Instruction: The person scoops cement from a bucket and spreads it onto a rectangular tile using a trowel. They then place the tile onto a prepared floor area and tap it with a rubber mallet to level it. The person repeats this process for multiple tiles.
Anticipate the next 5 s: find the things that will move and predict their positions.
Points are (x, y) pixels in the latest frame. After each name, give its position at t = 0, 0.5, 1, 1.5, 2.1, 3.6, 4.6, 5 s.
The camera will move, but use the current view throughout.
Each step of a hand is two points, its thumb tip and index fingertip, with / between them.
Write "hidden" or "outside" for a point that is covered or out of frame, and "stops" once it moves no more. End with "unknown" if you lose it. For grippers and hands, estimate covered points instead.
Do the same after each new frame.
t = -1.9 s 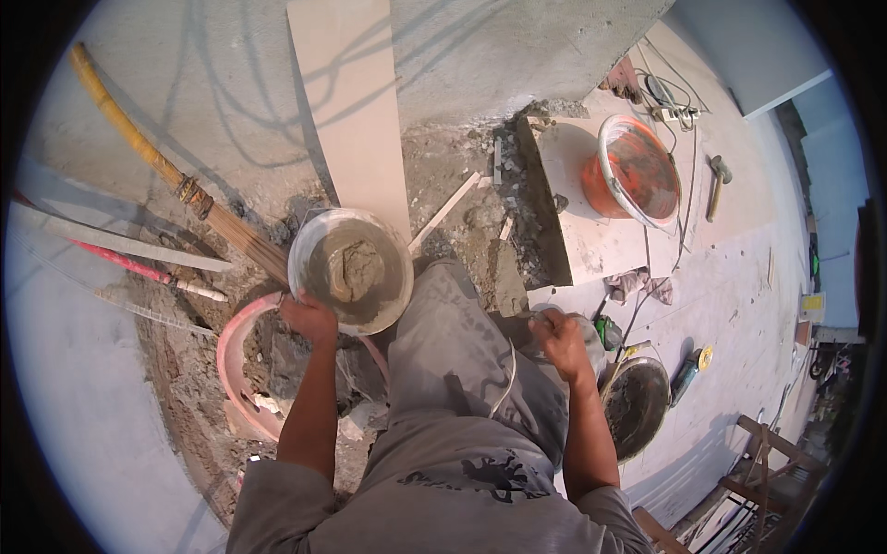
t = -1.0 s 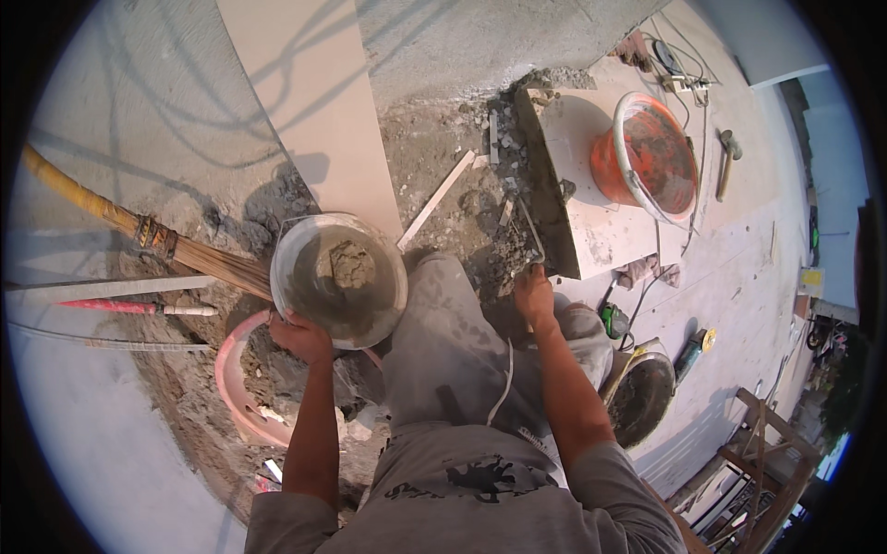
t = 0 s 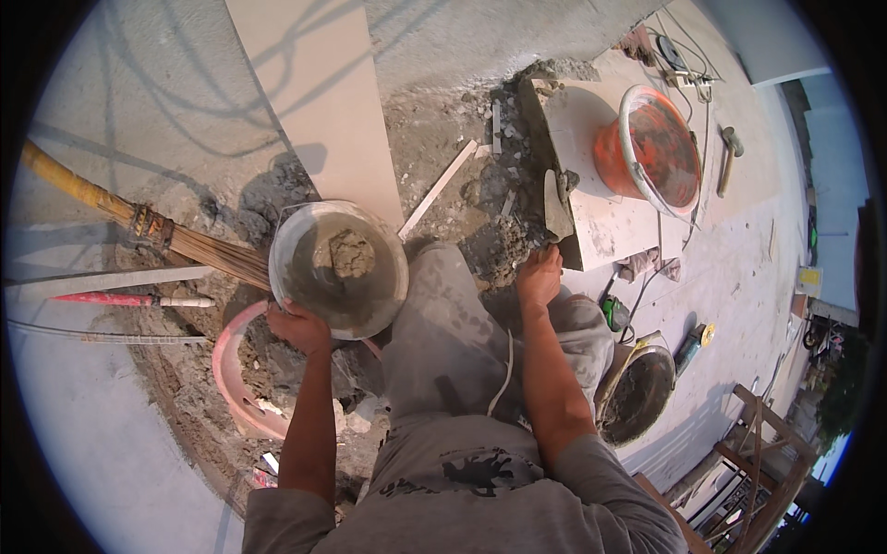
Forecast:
steel trowel with wooden handle: (556, 219) (539, 192) (553, 188) (635, 296) (630, 393) (608, 399) (548, 212) (530, 189)
left hand: (286, 299)/(273, 303) (287, 303)/(274, 306) (286, 301)/(273, 305) (283, 297)/(272, 301) (266, 276)/(259, 288) (268, 275)/(262, 287) (287, 302)/(274, 306) (286, 306)/(275, 309)
right hand: (533, 253)/(550, 245) (522, 215)/(536, 215) (527, 214)/(540, 213) (601, 333)/(614, 324) (626, 420)/(625, 426) (616, 421)/(612, 428) (540, 215)/(537, 225) (514, 222)/(527, 219)

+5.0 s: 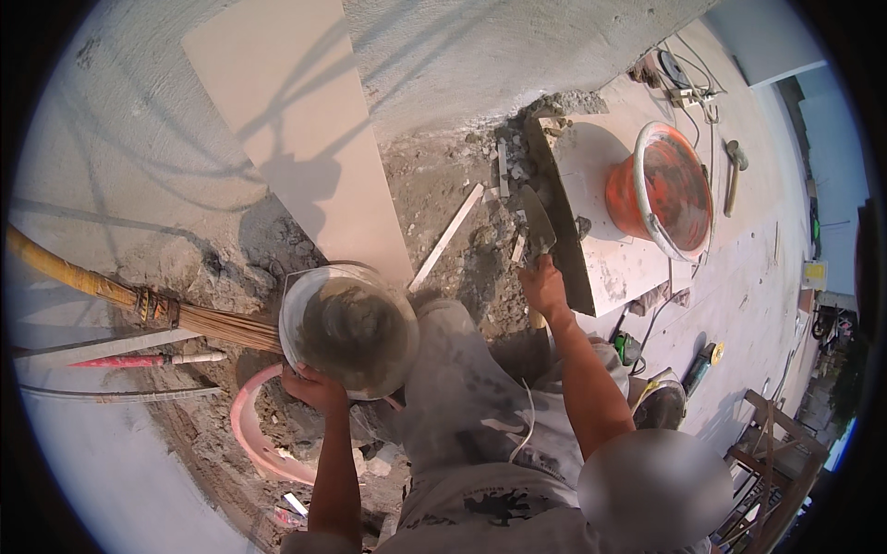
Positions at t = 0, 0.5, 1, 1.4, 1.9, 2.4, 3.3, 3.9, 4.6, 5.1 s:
steel trowel with wooden handle: (539, 233) (534, 229) (551, 200) (528, 202) (527, 165) (545, 185) (530, 231) (548, 234) (630, 416) (604, 411)
left hand: (300, 364)/(289, 365) (299, 367)/(288, 368) (300, 366)/(288, 366) (299, 368)/(287, 368) (299, 367)/(289, 369) (298, 362)/(289, 364) (295, 358)/(287, 363) (293, 352)/(286, 358) (283, 330)/(277, 338) (337, 338)/(314, 330)
right hand: (525, 268)/(537, 263) (523, 254)/(531, 251) (530, 231)/(541, 228) (515, 241)/(531, 229) (516, 186)/(524, 192) (525, 218)/(536, 218) (516, 263)/(528, 257) (537, 282)/(550, 275) (627, 457)/(626, 457) (618, 443)/(619, 445)

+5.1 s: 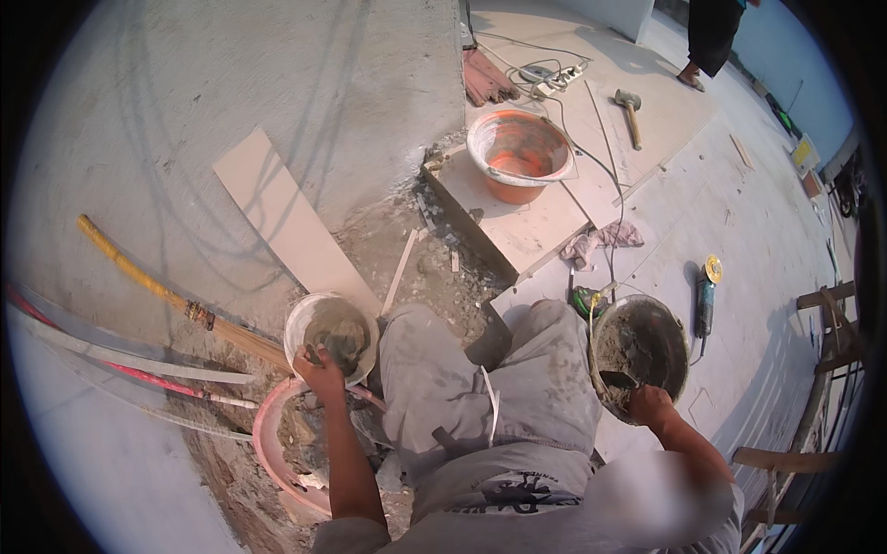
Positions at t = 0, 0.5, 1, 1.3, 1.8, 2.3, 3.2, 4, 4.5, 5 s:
steel trowel with wooden handle: (621, 384) (636, 358) (653, 355) (645, 354) (624, 360) (630, 372) (630, 372) (632, 367) (633, 365) (655, 373)
rectangular beige tile with grid back: (585, 163) (585, 163) (585, 163) (585, 163) (585, 163) (585, 163) (590, 157) (654, 185) (370, 366) (358, 396)
left hand: (323, 349)/(309, 349) (375, 325)/(395, 326) (396, 404)/(405, 404) (383, 426)/(397, 422) (391, 408)/(375, 390) (403, 419)/(369, 400) (393, 422)/(361, 406) (526, 295)/(525, 263) (351, 343)/(376, 327) (309, 396)/(348, 358)
right hand: (635, 399)/(641, 402) (648, 370)/(657, 384) (658, 378)/(667, 386) (657, 371)/(666, 379) (598, 386)/(598, 374) (582, 231)/(603, 204) (596, 233)/(620, 218) (628, 342)/(625, 280) (635, 371)/(642, 369) (667, 387)/(673, 390)

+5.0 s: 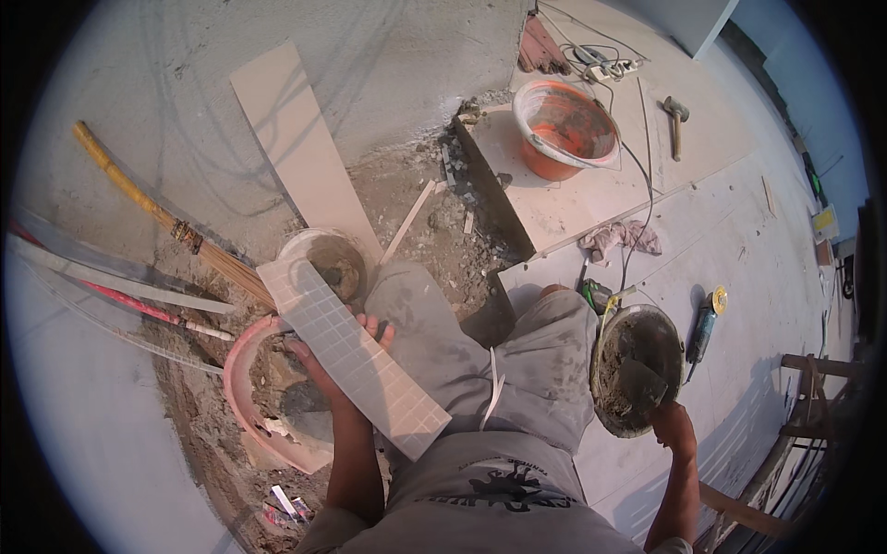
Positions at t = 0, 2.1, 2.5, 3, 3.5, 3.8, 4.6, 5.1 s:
steel trowel with wooden handle: (644, 388) (328, 299) (342, 309) (334, 317) (319, 296) (375, 385) (363, 389) (318, 303)
rectangular beige tile with grid back: (349, 355) (293, 408) (299, 379) (294, 380) (308, 389) (302, 379) (279, 360) (290, 360)
left hand: (293, 343)/(343, 307) (274, 415)/(289, 388) (268, 368)/(296, 338) (264, 382)/(308, 343) (280, 383)/(321, 346) (270, 375)/(308, 338) (249, 356)/(280, 318) (266, 366)/(299, 330)
right hand: (654, 406)/(658, 410) (360, 293)/(342, 277) (390, 298)/(356, 292) (377, 320)/(375, 300) (349, 291)/(376, 286) (389, 376)/(414, 367) (406, 389)/(405, 367) (351, 317)/(362, 298)

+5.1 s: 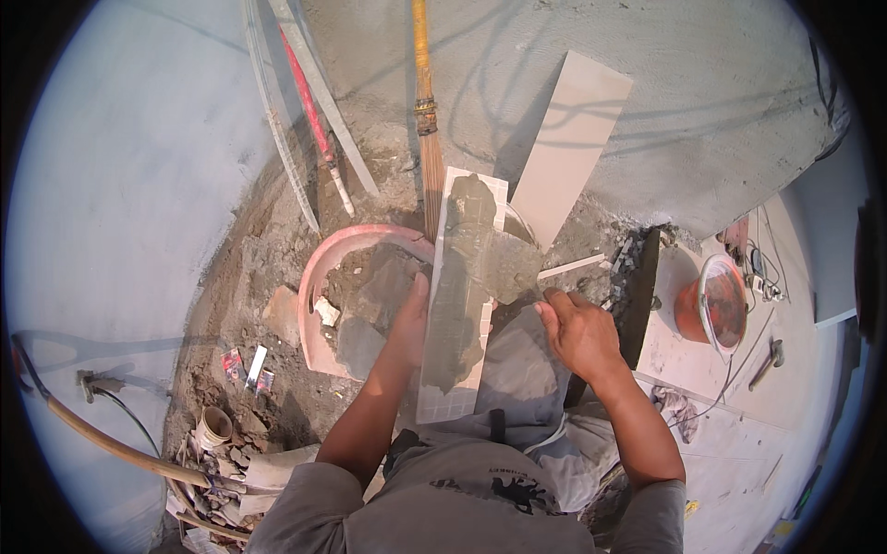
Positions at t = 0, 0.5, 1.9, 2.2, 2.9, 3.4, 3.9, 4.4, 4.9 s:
steel trowel with wooden handle: (507, 271) (534, 223) (508, 333) (499, 320) (495, 320) (502, 326) (505, 306) (498, 318) (529, 282)
rectangular beige tile with grid back: (462, 294) (463, 298) (439, 259) (437, 249) (404, 253) (404, 242) (407, 243) (436, 258) (460, 280)
left hand: (418, 275)/(469, 274) (416, 289)/(477, 291) (396, 228)/(455, 222) (399, 220)/(454, 215) (353, 231)/(399, 207) (358, 222)/(405, 198) (369, 224)/(410, 206) (393, 234)/(433, 221) (417, 247)/(446, 246)
right hand: (541, 308)/(553, 302) (577, 270)/(589, 284) (555, 356)/(566, 361) (541, 339)/(544, 351) (531, 342)/(538, 347) (547, 351)/(555, 360) (539, 345)/(552, 349) (541, 349)/(557, 348) (582, 314)/(594, 312)

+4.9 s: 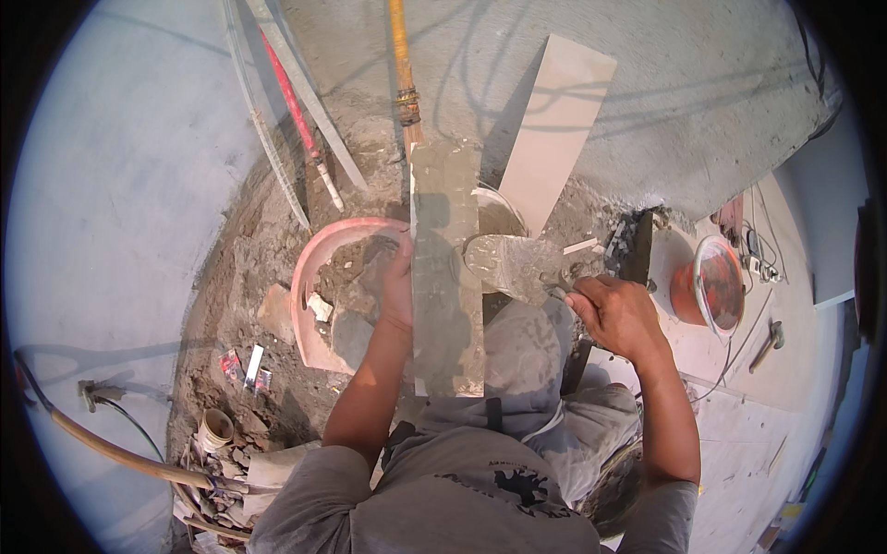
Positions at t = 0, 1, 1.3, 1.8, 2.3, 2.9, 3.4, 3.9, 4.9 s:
steel trowel with wooden handle: (518, 269) (538, 226) (529, 212) (506, 177) (538, 163) (525, 262) (494, 257) (494, 257) hidden
rectangular beige tile with grid back: (448, 269) (459, 278) (452, 278) (459, 285) (450, 269) (394, 275) (333, 272) (420, 214) (614, 244)
black mortar bucket with yellow handle: (614, 492) (614, 492) (614, 492) (614, 492) (614, 492) (614, 492) (614, 492) (614, 492) (687, 516)
left hand: (403, 237)/(432, 235) (416, 241)/(445, 239) (417, 250)/(440, 252) (435, 254)/(450, 255) (416, 251)/(441, 248) (350, 249)/(389, 233) (292, 244)/(315, 222) (396, 170)/(423, 162) (650, 195)/(638, 192)
right hand: (572, 299)/(585, 296) (576, 256)/(593, 265) (577, 250)/(595, 264) (549, 197)/(567, 219) (584, 198)/(587, 224) (526, 271)/(525, 280) (597, 317)/(587, 317) outside/(566, 551) (603, 478)/(611, 461)

